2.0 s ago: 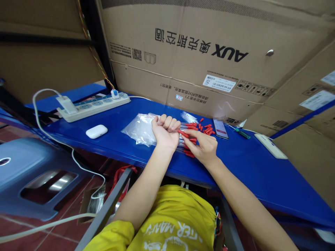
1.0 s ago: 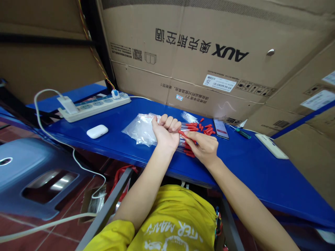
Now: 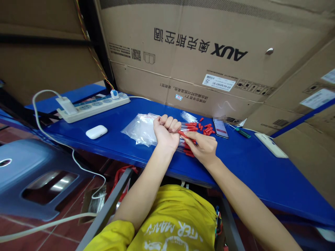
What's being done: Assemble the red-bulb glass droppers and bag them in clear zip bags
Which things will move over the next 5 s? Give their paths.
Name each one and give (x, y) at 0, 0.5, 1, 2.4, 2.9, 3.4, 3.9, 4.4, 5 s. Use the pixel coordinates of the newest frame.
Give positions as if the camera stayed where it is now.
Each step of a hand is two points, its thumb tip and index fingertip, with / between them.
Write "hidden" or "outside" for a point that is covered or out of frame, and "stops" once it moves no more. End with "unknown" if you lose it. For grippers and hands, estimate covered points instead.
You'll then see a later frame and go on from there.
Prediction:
red rubber bulb: (183, 134) (183, 134) (183, 134) (183, 134) (185, 135) (187, 138) (186, 136) (195, 145) (176, 171)
left hand: (161, 115)/(161, 127) (163, 115)/(162, 127) (162, 115)/(161, 126) (161, 114)/(161, 126) (163, 113)/(164, 126) (165, 111)/(167, 126) (161, 113)/(163, 127) (166, 117)/(168, 134) (165, 122)/(165, 133)
right hand: (185, 138)/(182, 136) (185, 138)/(181, 135) (184, 137)/(182, 136) (181, 136)/(181, 136) (183, 137)/(182, 137) (183, 138)/(181, 138) (181, 137)/(182, 135) (193, 147)/(190, 148) (172, 174)/(180, 167)

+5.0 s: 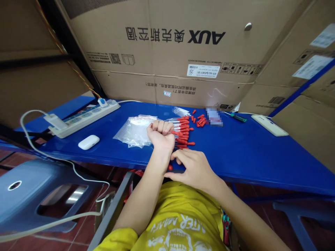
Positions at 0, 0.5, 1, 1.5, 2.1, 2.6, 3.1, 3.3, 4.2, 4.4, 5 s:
red rubber bulb: (170, 167) (175, 159) (182, 148) (183, 149) (180, 132) (174, 132) (176, 134) (177, 133) (181, 130) (188, 123) (205, 122)
clear glass dropper tube: hidden hidden hidden hidden hidden hidden hidden hidden (170, 127) (176, 118) (187, 126)
left hand: (154, 121)/(155, 132) (151, 117)/(153, 130) (153, 116)/(155, 128) (155, 117)/(156, 129) (155, 116)/(156, 129) (153, 117)/(151, 127) (155, 119)/(153, 130) (156, 119)/(154, 129) (148, 112)/(154, 124) (162, 100)/(164, 110) (183, 130)/(178, 135)
right hand: (165, 171)/(174, 163) (173, 161)/(174, 160) (178, 152)/(183, 148) (176, 150)/(183, 148) (177, 133)/(180, 135) (177, 133)/(178, 141) (177, 135)/(177, 142) (177, 135)/(177, 142) (181, 132)/(179, 135) (188, 124)/(187, 125) (203, 124)/(202, 123)

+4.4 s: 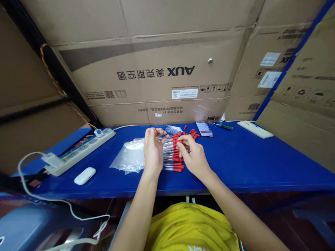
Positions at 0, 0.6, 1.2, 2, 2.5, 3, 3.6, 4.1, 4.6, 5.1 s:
red rubber bulb: (178, 142) (192, 140) (190, 143) (175, 132) hidden hidden hidden hidden hidden hidden
clear glass dropper tube: (166, 139) (178, 145) (179, 147) (167, 135) hidden hidden hidden hidden hidden hidden
red rubber bulb: hidden hidden hidden hidden hidden (187, 128) (186, 127) (185, 121) stops
clear glass dropper tube: hidden hidden hidden hidden hidden hidden (170, 128) (175, 122) stops
left hand: (152, 126)/(155, 134) (175, 148)/(172, 154) (176, 150)/(173, 155) (167, 128)/(168, 127) (168, 131)/(171, 131) (168, 133)/(170, 133) (168, 132)/(170, 132) (170, 126)/(174, 124) (176, 127)/(177, 128) (175, 122)/(175, 127)
right hand: (178, 143)/(178, 143) (190, 142)/(190, 140) (187, 146)/(188, 144) (172, 134)/(173, 133) (187, 129)/(185, 128) (185, 135)/(188, 134) (185, 130)/(185, 128) (181, 121)/(182, 122) stops

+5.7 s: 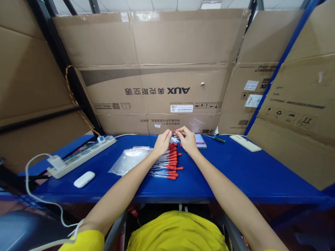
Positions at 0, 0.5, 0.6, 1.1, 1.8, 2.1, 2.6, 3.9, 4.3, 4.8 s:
clear glass dropper tube: (171, 132) (172, 135) (172, 135) (171, 136) (172, 137) (172, 139) (172, 139) (173, 136) stops
left hand: (172, 132)/(172, 139) (173, 135)/(172, 140) (173, 135)/(172, 140) (173, 136)/(172, 141) (173, 138)/(172, 142) (173, 140)/(174, 143) (174, 140)/(173, 143) (172, 137)/(170, 141) stops
right hand: (175, 131)/(176, 133) (176, 132)/(177, 133) (177, 132)/(178, 133) (176, 133)/(178, 135) (176, 136)/(176, 136) (177, 139)/(176, 139) (176, 139)/(175, 139) (179, 136)/(179, 134) stops

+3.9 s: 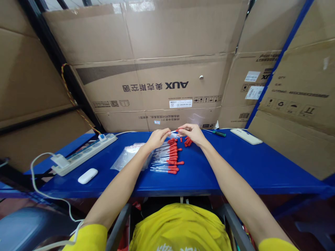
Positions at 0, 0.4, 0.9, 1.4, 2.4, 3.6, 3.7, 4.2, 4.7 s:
red rubber bulb: hidden hidden hidden hidden hidden hidden hidden (188, 139) (187, 131)
left hand: (171, 133)/(170, 137) (171, 133)/(170, 137) (172, 133)/(170, 137) (170, 135)/(170, 139) (167, 140)/(168, 141) (171, 132)/(172, 135) (171, 133)/(172, 135) (173, 134)/(173, 138) (175, 135)/(175, 138)
right hand: (178, 131)/(178, 130) (178, 131)/(179, 130) (178, 131)/(178, 130) (175, 133)/(175, 134) (178, 137)/(178, 138) (188, 133)/(185, 131) (190, 138)/(186, 135) (190, 141)/(188, 140) (186, 134)/(184, 131)

